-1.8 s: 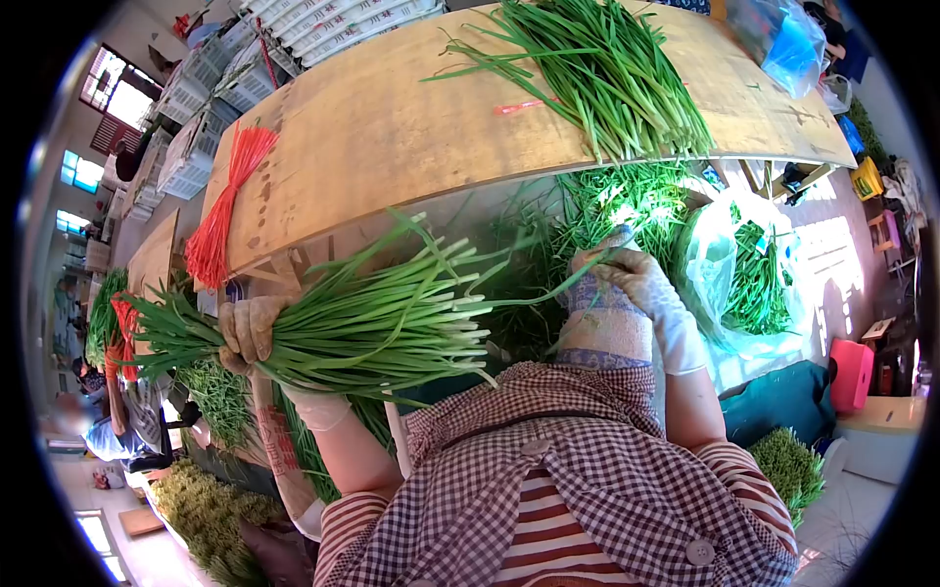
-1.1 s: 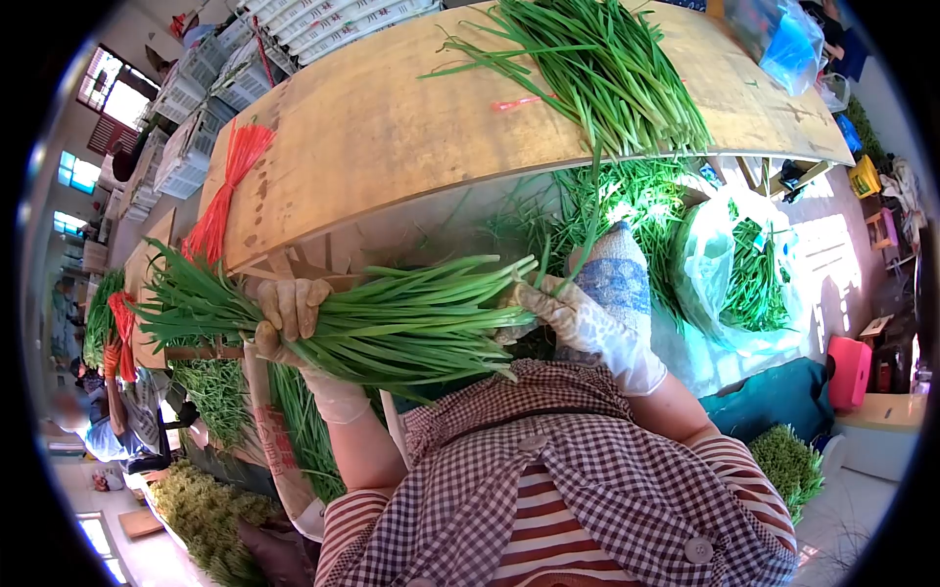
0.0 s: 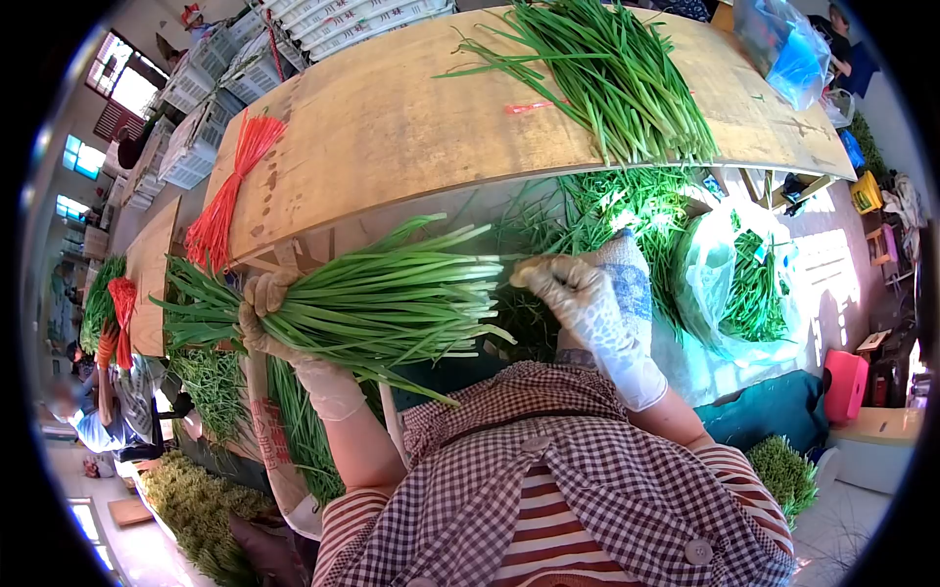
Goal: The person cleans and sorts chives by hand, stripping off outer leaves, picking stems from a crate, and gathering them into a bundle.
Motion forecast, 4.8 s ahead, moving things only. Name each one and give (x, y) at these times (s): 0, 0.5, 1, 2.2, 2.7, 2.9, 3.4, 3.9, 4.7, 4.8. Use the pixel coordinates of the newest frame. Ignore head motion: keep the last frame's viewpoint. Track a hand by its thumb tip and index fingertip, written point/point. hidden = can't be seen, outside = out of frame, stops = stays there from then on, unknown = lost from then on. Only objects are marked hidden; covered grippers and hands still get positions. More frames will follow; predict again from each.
bunch of green chives: (355, 308) (378, 315) (371, 316) (366, 290) (358, 268) (371, 266) (359, 269) (369, 281) (354, 286) (365, 283)
left hand: (247, 306)/(255, 312) (282, 311)/(290, 320) (251, 291)/(261, 298) (260, 277)/(269, 282) (252, 281)/(263, 272) (263, 275)/(279, 275) (247, 283)/(264, 276) (262, 275)/(280, 281) (244, 301)/(257, 305) (252, 297)/(266, 302)
right hand: (534, 271)/(523, 261) (482, 328)/(467, 306) (558, 246)/(551, 215) (528, 258)/(525, 249) (526, 254)/(527, 227) (486, 270)/(502, 249) (573, 248)/(576, 240) (531, 252)/(527, 236) (532, 246)/(524, 246) (491, 247)/(484, 261)

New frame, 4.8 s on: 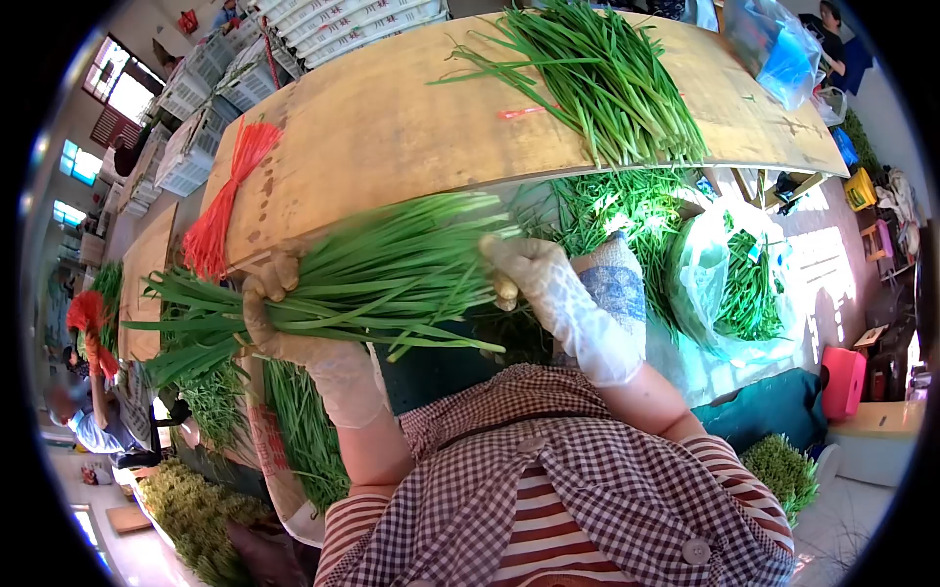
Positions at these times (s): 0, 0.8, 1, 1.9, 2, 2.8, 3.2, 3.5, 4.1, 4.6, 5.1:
bunch of green chives: (361, 286) (358, 304) (362, 301) (385, 270) (369, 253) (379, 241) (350, 250) (380, 250) (375, 260) (369, 278) (369, 260)
left hand: (251, 300)/(264, 305) (252, 293)/(266, 303) (257, 292)/(271, 302) (285, 289)/(296, 266) (277, 281)/(286, 260) (277, 272)/(288, 245) (261, 296)/(277, 278) (285, 275)/(303, 250) (265, 266)/(280, 244) (267, 266)/(276, 254) (262, 272)/(274, 274)
right hand: (484, 250)/(477, 264) (494, 251)/(490, 242) (567, 216)/(562, 216) (502, 297)/(488, 295) (503, 294)/(495, 286) (429, 301)/(408, 299) (527, 272)/(523, 264) (447, 267)/(446, 245) (420, 374)/(405, 375) (495, 287)/(488, 270) (476, 283)/(473, 258)

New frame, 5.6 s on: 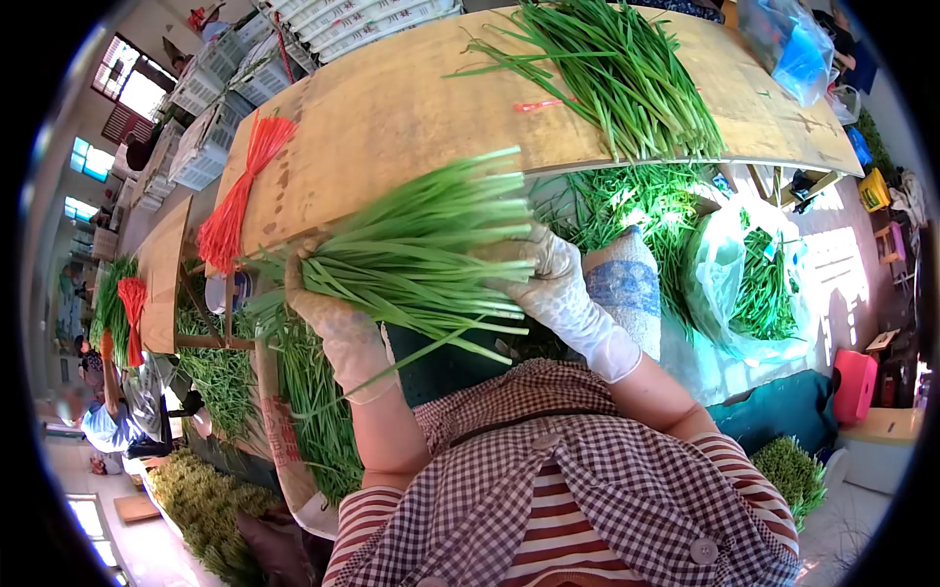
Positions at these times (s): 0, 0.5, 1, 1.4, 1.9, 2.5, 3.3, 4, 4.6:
bunch of green chives: (394, 257) (368, 261) (381, 268) (345, 267) (362, 257) (378, 254) (366, 267) (362, 268) (382, 272)
left hand: (292, 255)/(302, 253) (257, 274)/(265, 273) (265, 273)/(283, 280) (236, 286)/(247, 288) (258, 277)/(266, 265) (279, 265)/(291, 257) (259, 286)/(265, 298) (270, 273)/(275, 277) (269, 283)/(279, 288)
right hand: (478, 285)/(477, 258) (539, 262)/(532, 247) (489, 293)/(464, 279) (568, 261)/(552, 264) (485, 300)/(465, 301) (463, 289)/(461, 266) (511, 290)/(502, 268) (549, 252)/(549, 244) (466, 286)/(463, 263)

